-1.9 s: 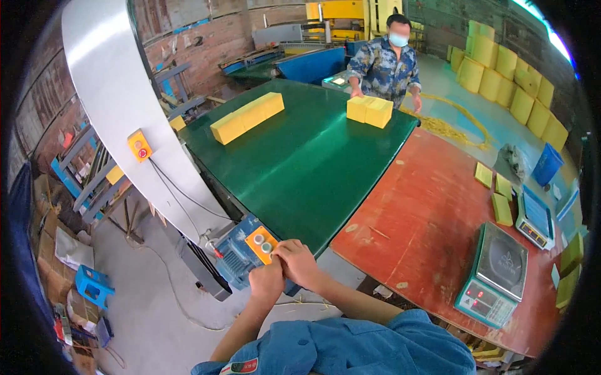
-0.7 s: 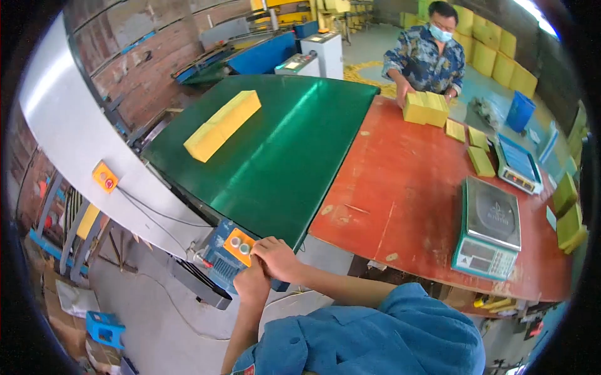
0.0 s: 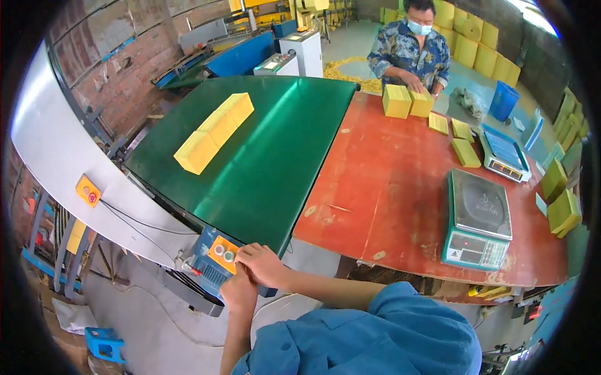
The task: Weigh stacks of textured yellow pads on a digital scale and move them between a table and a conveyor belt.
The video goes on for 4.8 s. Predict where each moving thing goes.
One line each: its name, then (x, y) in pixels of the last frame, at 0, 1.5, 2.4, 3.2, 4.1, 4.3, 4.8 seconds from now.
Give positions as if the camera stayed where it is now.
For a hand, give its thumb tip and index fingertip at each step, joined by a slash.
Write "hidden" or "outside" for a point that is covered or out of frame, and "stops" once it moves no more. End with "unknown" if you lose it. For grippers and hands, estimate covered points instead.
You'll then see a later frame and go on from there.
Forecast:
stack of yellow pads: (195, 153) (195, 153) (195, 153) (195, 153) (195, 153) (195, 153) (330, 175)
left hand: (248, 274)/(240, 266) (250, 274)/(243, 267) (247, 276)/(239, 267) (246, 277)/(238, 268) (243, 275)/(236, 270) (247, 270)/(239, 262) (311, 182)/(302, 182)
right hand: (246, 268)/(240, 261) (245, 265)/(240, 259) (245, 270)/(238, 262) (244, 270)/(238, 262) (241, 269)/(236, 262) (252, 264)/(245, 254) (337, 204)/(340, 189)

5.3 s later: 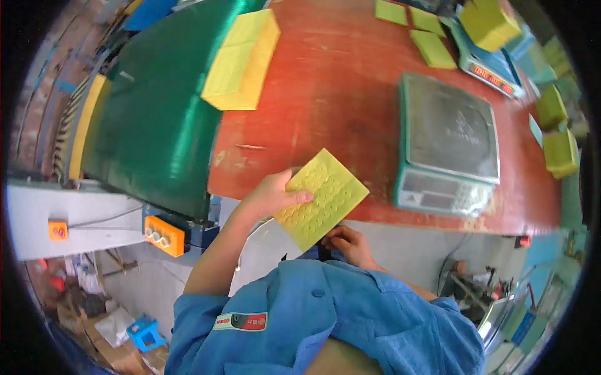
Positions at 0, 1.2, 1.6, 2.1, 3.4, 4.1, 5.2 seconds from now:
stack of yellow pads: (321, 199) (474, 118) (474, 123) stops
stack of yellow pads: (235, 77) (235, 77) (235, 77) (256, 78) (333, 208) (443, 154) (511, 105)
left hand: (310, 197)/(304, 174) (439, 135)/(449, 141) (276, 112)/(283, 107) (247, 86)/(252, 80) (311, 224)/(310, 205) (372, 176)/(374, 142) (503, 78)/(485, 81)
right hand: (332, 238)/(328, 227) (496, 129)/(493, 114) (442, 141)/(438, 119) (312, 142)/(303, 123) (340, 204)/(354, 186) (465, 168)/(452, 145) (510, 118)/(499, 109)

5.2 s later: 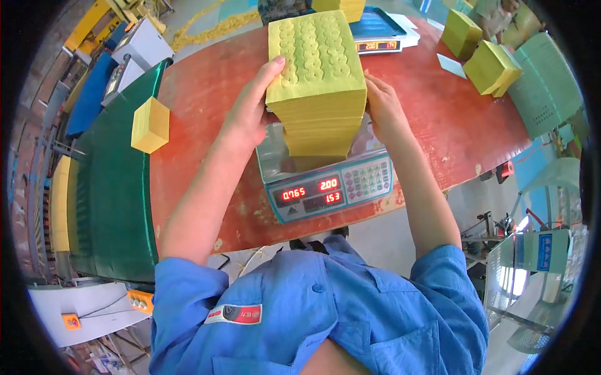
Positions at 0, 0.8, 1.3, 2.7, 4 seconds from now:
stack of yellow pads: (319, 139) (330, 130) (333, 122) (333, 127) (375, 164)
stack of yellow pads: (316, 70) (326, 67) (320, 62) (330, 79) (364, 98)
left hand: (281, 56)/(297, 65) (281, 92)/(303, 84) (281, 98)/(287, 88) (283, 261)/(296, 256) (313, 126)/(321, 117)
right hand: (361, 76)/(347, 75) (367, 89)/(349, 87) (358, 89)/(342, 87) (386, 248)/(378, 244) (377, 103)/(360, 101)

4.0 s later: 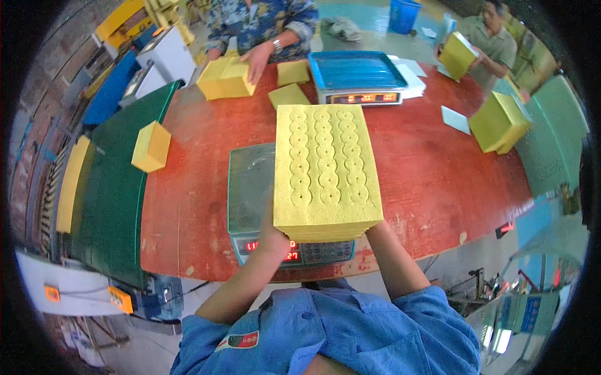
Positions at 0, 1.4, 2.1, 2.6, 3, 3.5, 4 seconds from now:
stack of yellow pads: (329, 237) (467, 198) (474, 165) (467, 146) (480, 137) (477, 132) (477, 132)
stack of yellow pads: (326, 171) (472, 158) (482, 129) (476, 111) (491, 113) (484, 114) (484, 114)
left hand: (273, 192)/(288, 181) (479, 157)/(470, 160) (490, 125)/(477, 128) (485, 107)/(471, 111) (490, 124)/(475, 118) (273, 259)/(276, 250) (156, 262)/(164, 258)
right hand: (355, 167)/(339, 163) (478, 181)/(469, 181) (475, 172)/(475, 176) (471, 151)/(471, 154) (478, 163)/(476, 165) (383, 228)/(379, 231) (219, 282)/(214, 278)

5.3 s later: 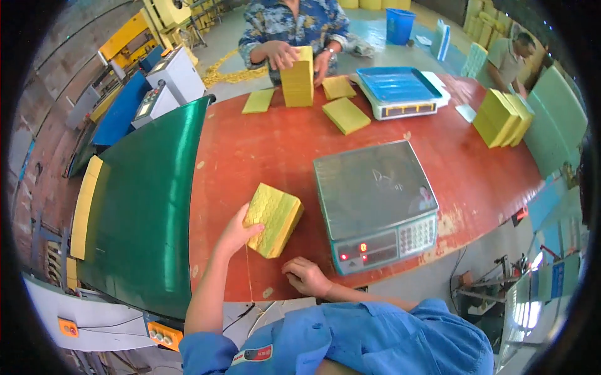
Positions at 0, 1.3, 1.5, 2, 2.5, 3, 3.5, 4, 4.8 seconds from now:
stack of yellow pads: (272, 220) (297, 296) (292, 300) (355, 265) (489, 166) (481, 162) (497, 171) stops
left hand: (264, 227)/(256, 204) (286, 291)/(267, 277) (253, 311)/(253, 291) (303, 299)/(303, 273) (433, 198)/(412, 167) (455, 202)/(451, 176) (449, 214)/(449, 198) (266, 308)/(255, 307) (241, 297)/(231, 291)
right hand: (291, 277)/(289, 273) (324, 302)/(309, 297) (335, 293)/(316, 286) (391, 265)/(383, 252) (464, 185)/(447, 177) (455, 185)/(444, 186) (483, 195)/(479, 191) (370, 231)/(365, 234) (327, 288)/(325, 291)

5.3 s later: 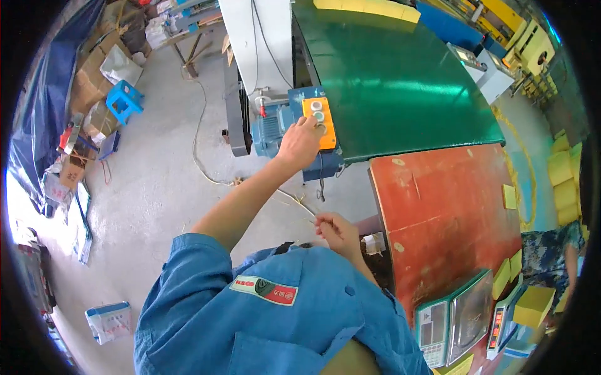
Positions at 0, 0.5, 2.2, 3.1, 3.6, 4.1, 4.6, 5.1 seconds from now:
right hand: (323, 226)/(317, 220) (310, 225)/(305, 218) (324, 150)/(323, 134) (317, 138)/(320, 134) (323, 143)/(323, 129) (318, 142)/(320, 127) (325, 149)/(329, 133) (325, 151)/(331, 134)

